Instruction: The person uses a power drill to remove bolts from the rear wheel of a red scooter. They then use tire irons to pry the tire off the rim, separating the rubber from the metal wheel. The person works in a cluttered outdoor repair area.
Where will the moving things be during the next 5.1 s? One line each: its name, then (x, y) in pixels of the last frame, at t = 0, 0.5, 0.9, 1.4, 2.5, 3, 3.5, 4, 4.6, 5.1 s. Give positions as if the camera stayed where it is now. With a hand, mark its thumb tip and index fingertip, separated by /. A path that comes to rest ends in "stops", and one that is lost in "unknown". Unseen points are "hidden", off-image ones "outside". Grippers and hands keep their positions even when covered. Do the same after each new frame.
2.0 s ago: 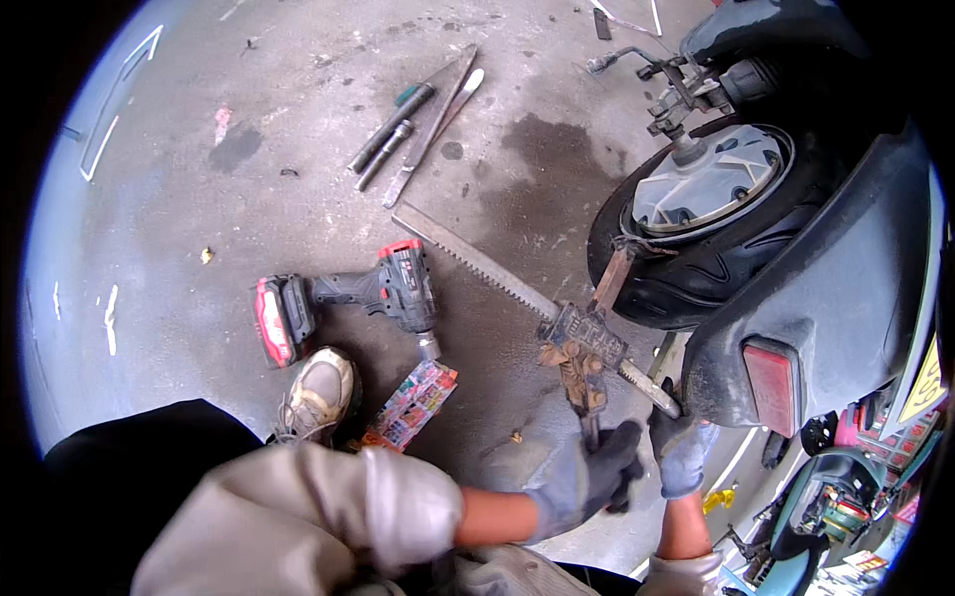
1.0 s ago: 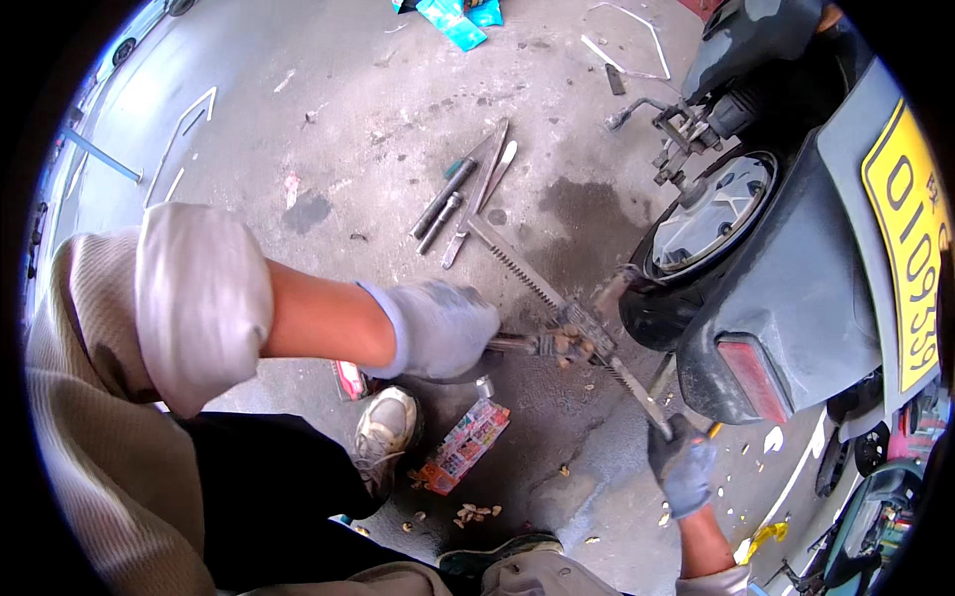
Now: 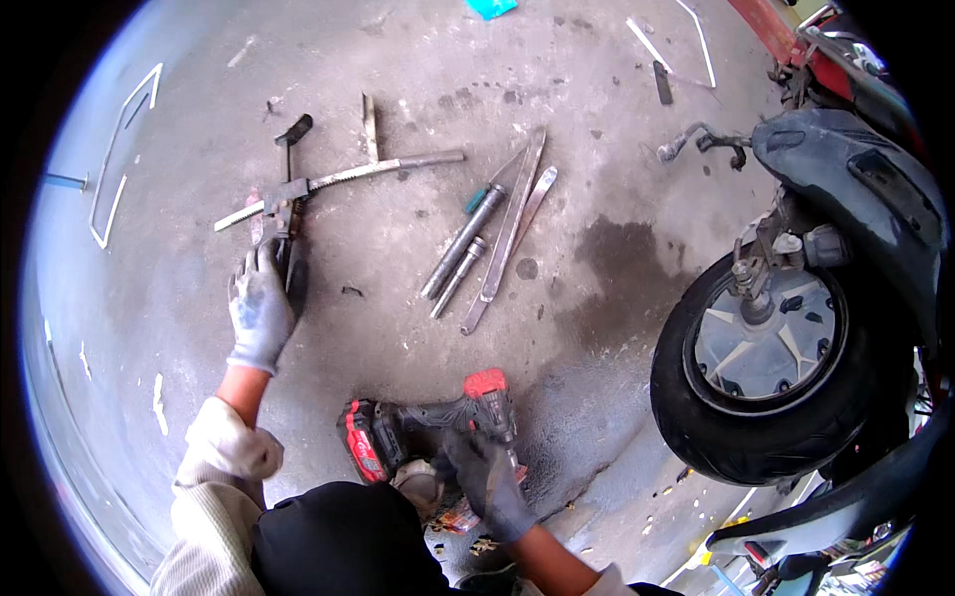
red and black cordless impact wrench: (455, 417) (465, 424) (504, 418) (576, 550) (724, 482) (729, 485) (752, 409) (746, 397) stops
long slim socket extension: (458, 277) (485, 260) (515, 242) hidden (728, 486) (745, 473) (711, 423) (770, 438) stops
short wide chrome socket: (517, 462) (519, 458) (599, 384) hidden hidden hidden (769, 370) (759, 363) stops
left hand: (298, 264)/(279, 252) (452, 259)/(455, 223) (495, 279)/(496, 276) (543, 514)/(532, 500) (716, 511)/(709, 487) (740, 487)/(734, 476) (698, 418)/(682, 421) (761, 388)/(764, 387) (757, 381)/(763, 379) (757, 380)/(765, 381)
right hand: (453, 436)/(444, 447) (432, 434)/(428, 415) (481, 463)/(496, 427) (599, 559)/(592, 532) (726, 504)/(722, 480) (723, 505)/(725, 482) (754, 424)/(747, 408) (742, 417)/(747, 399) (746, 419)/(745, 408) (744, 420)/(742, 395)

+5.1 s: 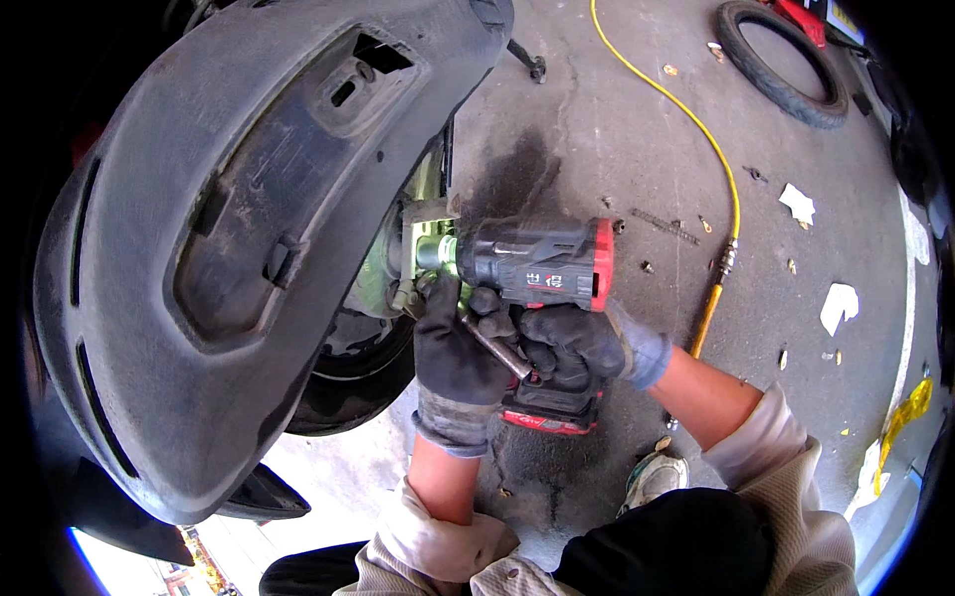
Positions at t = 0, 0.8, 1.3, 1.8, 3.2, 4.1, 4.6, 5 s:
red and black cordless impact wrench: (545, 286) (619, 323) (692, 346) (681, 341) (767, 340) (781, 348) (602, 415) (510, 442)
long slim socket extension: (497, 347) (523, 356) (515, 365) (675, 362) stops
short wide chrome socket: (431, 253) (517, 269) (640, 280) (629, 274) (666, 348) stops
left hand: (438, 280)/(470, 260) (478, 291)/(491, 277) (443, 309)/(469, 277) (600, 273)/(601, 279) (479, 316)/(451, 303) (471, 287)/(439, 272) (473, 534)/(477, 513) (402, 558)/(398, 540)
right hand: (531, 327)/(505, 293) (611, 357)/(577, 351) (687, 362)/(658, 354) (669, 360)/(646, 350) (765, 345)/(735, 341) (776, 365)/(764, 351) (636, 434)/(636, 409) (527, 456)/(509, 424)

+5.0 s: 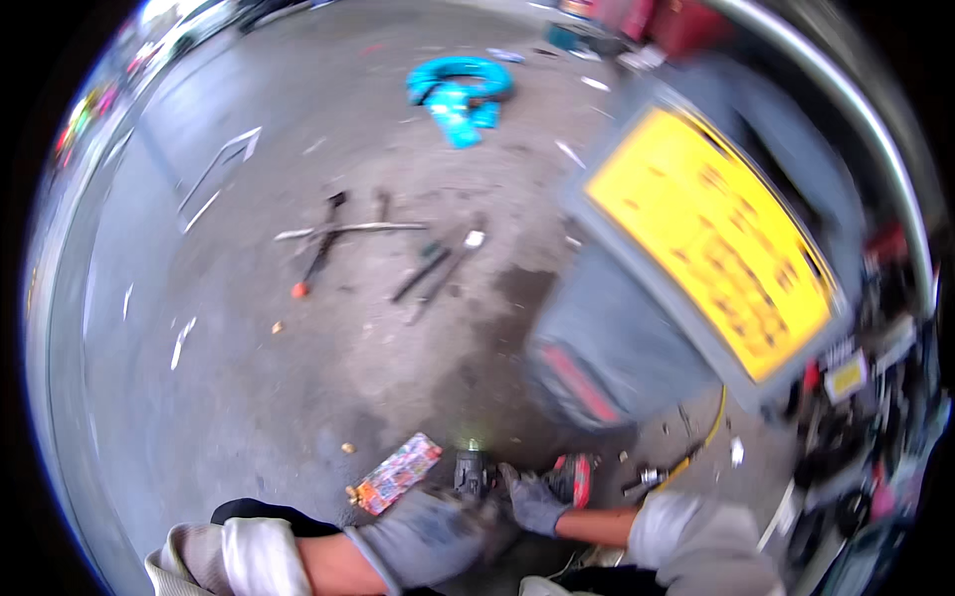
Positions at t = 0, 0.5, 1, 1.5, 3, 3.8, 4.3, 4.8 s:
red and black cordless impact wrench: (500, 480) (441, 477) hidden hidden hidden hidden hidden hidden
left hand: (468, 530)/(476, 509) (298, 499)/(307, 496) unknown
right hand: (510, 498)/(508, 467) (437, 485)/(451, 479) (300, 28)/(312, 59) outside (692, 2)/(689, 5) (625, 53)/(621, 53) (592, 50)/(590, 51) (609, 41)/(606, 44)

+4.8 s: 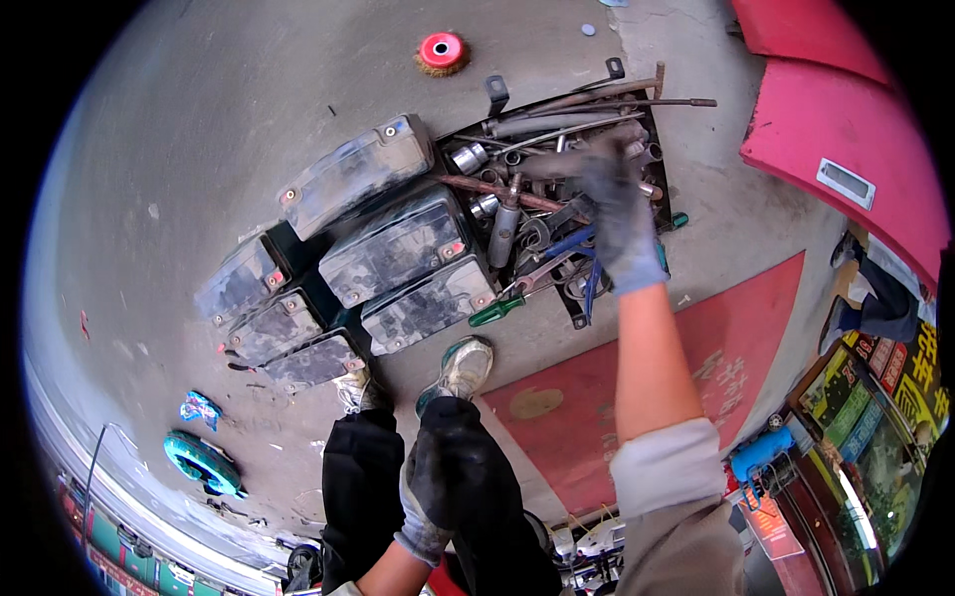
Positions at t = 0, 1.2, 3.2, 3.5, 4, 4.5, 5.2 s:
thick rusty metal cylinder tool: (564, 164) (512, 142) hidden hidden hidden hidden hidden
right hand: (611, 162)/(591, 152) (627, 178)/(636, 170) unknown

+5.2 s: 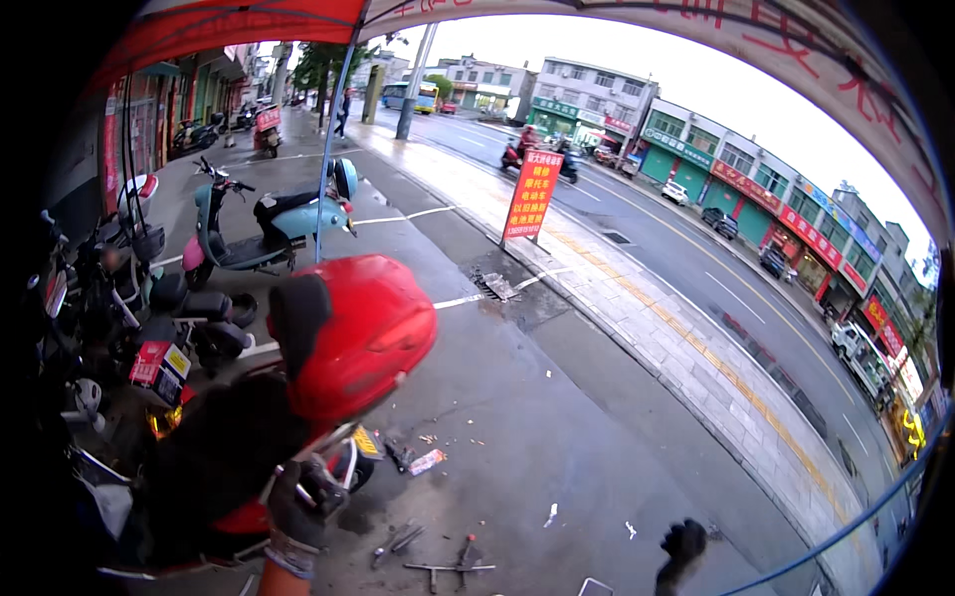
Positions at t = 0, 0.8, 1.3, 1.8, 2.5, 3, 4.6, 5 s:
red and black cordless impact wrench: (397, 454) (397, 454) (397, 454) (397, 454) (389, 458) (386, 453) (305, 455) (309, 459)
narrow deep steel socket: (304, 462) (482, 346) (411, 348) hidden hidden (370, 436) (301, 468) (305, 471)
left hand: (288, 458)/(305, 470) (493, 348)/(488, 339) (416, 347)/(411, 347) (401, 346)/(396, 353) (365, 425)/(360, 432) (365, 449)/(362, 450) (328, 493)/(317, 496) (330, 499)/(317, 502)
right hand: (692, 522)/(689, 516) (651, 326)/(648, 329) (497, 255)/(495, 259) (355, 284)/(351, 289) (404, 456)/(397, 466) (389, 444)/(390, 455) (312, 451)/(313, 456) (315, 454)/(316, 459)

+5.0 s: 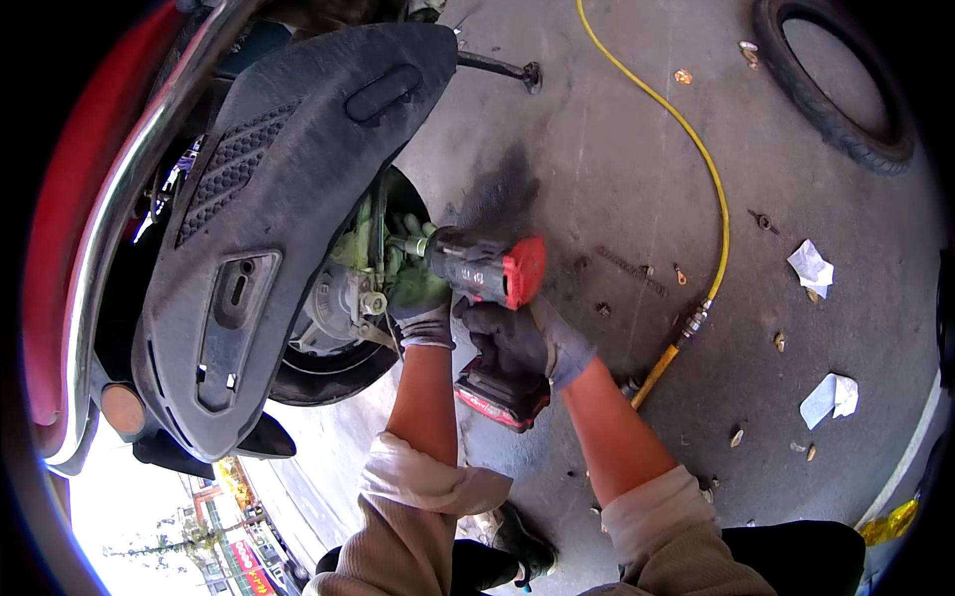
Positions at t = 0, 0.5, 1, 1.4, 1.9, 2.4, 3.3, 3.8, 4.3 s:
red and black cordless impact wrench: (486, 286) (486, 281) (479, 289) (484, 290) (481, 296) (487, 291) (748, 228) (768, 226) (734, 239)
narrow deep steel socket: (403, 243) (411, 237) (403, 242) (405, 243) (394, 247) (406, 243) (675, 144) (701, 158) (668, 167)
left hand: (385, 261)/(389, 226) (384, 261)/(391, 231) (431, 253)/(418, 228) (418, 252)/(405, 226) (385, 259)/(381, 233) (416, 247)/(405, 229) (480, 248)/(495, 237) (565, 375)/(540, 382) (401, 474)/(390, 469)
right hand: (470, 316)/(465, 307) (463, 318)/(458, 298) (459, 318)/(470, 306) (459, 319)/(467, 313) (463, 320)/(470, 313) (464, 324)/(469, 320) (729, 226)/(700, 226) (770, 208)/(758, 206) (391, 324)/(388, 323)

